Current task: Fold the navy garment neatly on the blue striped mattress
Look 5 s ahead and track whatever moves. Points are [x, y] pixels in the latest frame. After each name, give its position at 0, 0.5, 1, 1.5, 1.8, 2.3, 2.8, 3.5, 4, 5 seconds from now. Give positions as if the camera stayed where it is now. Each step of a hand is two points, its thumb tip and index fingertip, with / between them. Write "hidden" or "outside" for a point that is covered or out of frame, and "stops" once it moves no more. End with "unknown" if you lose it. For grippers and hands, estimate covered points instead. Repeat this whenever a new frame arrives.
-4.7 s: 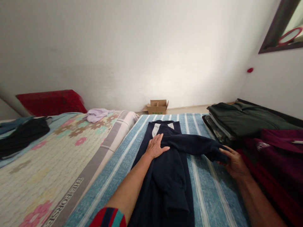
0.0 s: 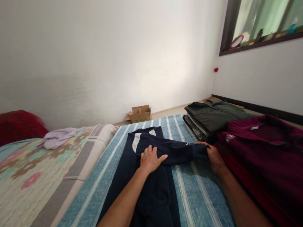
left hand: [166, 156]/[156, 149] [165, 157]/[153, 149] [159, 155]/[151, 154] [160, 158]/[153, 154] [160, 158]/[153, 155] [154, 163]/[154, 154] [151, 158]/[152, 157] [149, 155]/[152, 155] [154, 162]/[155, 156] [166, 160]/[163, 151]
right hand: [201, 148]/[196, 143] [200, 150]/[197, 144] [200, 151]/[198, 144] [201, 149]/[200, 142] [201, 146]/[200, 140] [203, 147]/[200, 141] [203, 147]/[201, 141] [205, 145]/[202, 140] [204, 145]/[202, 139] [199, 151]/[197, 142]

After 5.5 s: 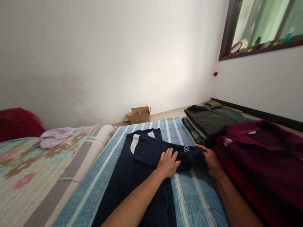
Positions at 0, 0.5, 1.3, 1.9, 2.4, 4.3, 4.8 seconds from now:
navy sweatshirt: [148, 177] [147, 176] [148, 177] [147, 180] [149, 181] [152, 178] [141, 189]
left hand: [180, 161]/[177, 153] [190, 165]/[186, 153] [192, 169]/[189, 157] [194, 172]/[190, 158] [167, 151]/[166, 149] [143, 138]/[142, 136] unknown
right hand: [198, 153]/[194, 145] [198, 155]/[194, 147] [200, 155]/[194, 148] [192, 157]/[198, 147] [196, 160]/[197, 155] unknown

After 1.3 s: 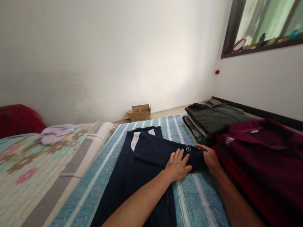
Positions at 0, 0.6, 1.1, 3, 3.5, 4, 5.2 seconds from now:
navy sweatshirt: [148, 173] [147, 177] [149, 178] [152, 175] [141, 185] [141, 193] [138, 200]
left hand: [192, 167]/[189, 155] [194, 169]/[191, 156] [167, 149]/[167, 147] [143, 136]/[142, 134] unknown
right hand: [201, 153]/[194, 146] [192, 155]/[198, 145] [197, 158]/[197, 153] unknown

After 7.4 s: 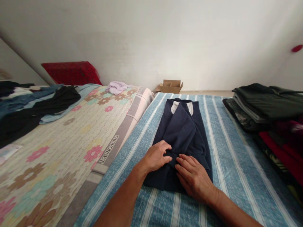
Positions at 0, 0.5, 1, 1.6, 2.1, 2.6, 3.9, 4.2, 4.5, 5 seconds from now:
left hand: [170, 158]/[173, 150] [167, 162]/[166, 157] [167, 156]/[169, 159] [170, 161]/[172, 164] stops

